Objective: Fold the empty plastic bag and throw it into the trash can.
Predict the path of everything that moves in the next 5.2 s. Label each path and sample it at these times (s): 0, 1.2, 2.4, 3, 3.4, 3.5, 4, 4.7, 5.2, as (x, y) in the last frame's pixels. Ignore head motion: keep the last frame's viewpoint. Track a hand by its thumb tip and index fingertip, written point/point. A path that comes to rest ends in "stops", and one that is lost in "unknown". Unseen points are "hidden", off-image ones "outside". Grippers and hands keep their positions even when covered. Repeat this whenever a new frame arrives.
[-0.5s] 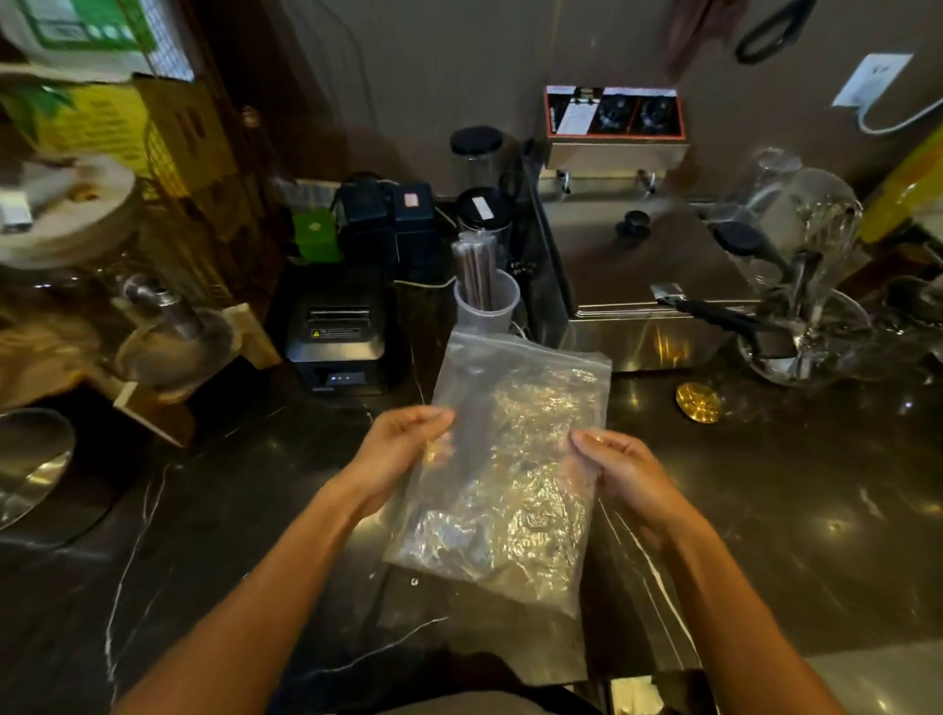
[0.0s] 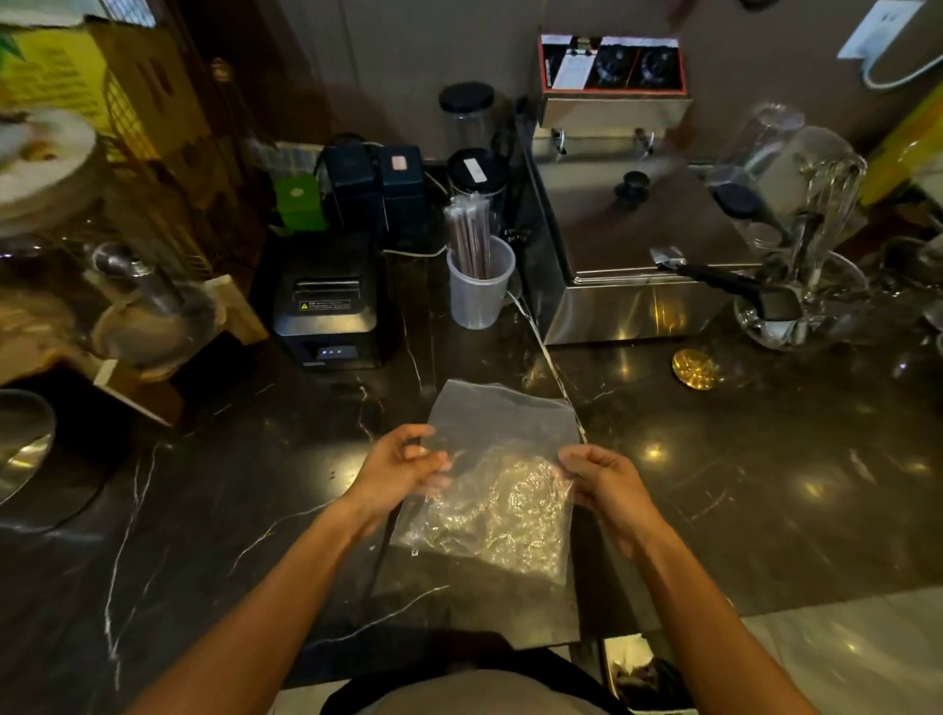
clear plastic zip bag: (495, 478) (494, 454) (491, 435) (483, 438) (488, 435) (483, 432) (484, 420) stops
left hand: (447, 462)/(437, 432) (438, 413)/(446, 402) (451, 395)/(463, 391) (454, 417)/(462, 419) (449, 428)/(458, 429) (447, 430)/(452, 430) (437, 410)/(449, 422) (450, 423)/(453, 376) (451, 387)/(453, 387)
right hand: (560, 462)/(555, 459) (557, 431)/(568, 432) (506, 426)/(502, 428) (512, 426)/(502, 439) (518, 427)/(509, 443) (519, 428)/(510, 439) (524, 426)/(520, 428) (525, 425)/(517, 399) (523, 404)/(524, 392)

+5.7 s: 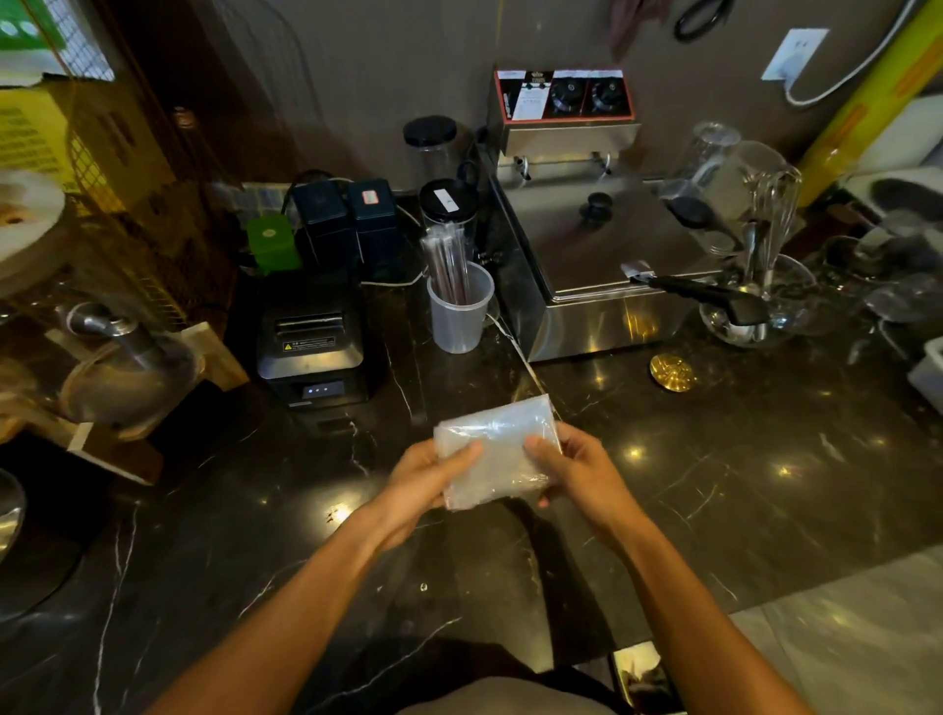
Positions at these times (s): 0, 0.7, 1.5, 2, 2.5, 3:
clear plastic zip bag: (498, 451) (518, 481) (688, 595) outside outside (686, 681)
left hand: (474, 444)/(480, 441) (497, 479)/(496, 464) (649, 607)/(655, 580) outside/(788, 705) outside (679, 688)/(653, 672)
right hand: (530, 437)/(521, 435) (566, 469)/(553, 488) (733, 655)/(727, 644) outside outside outside/(722, 714)

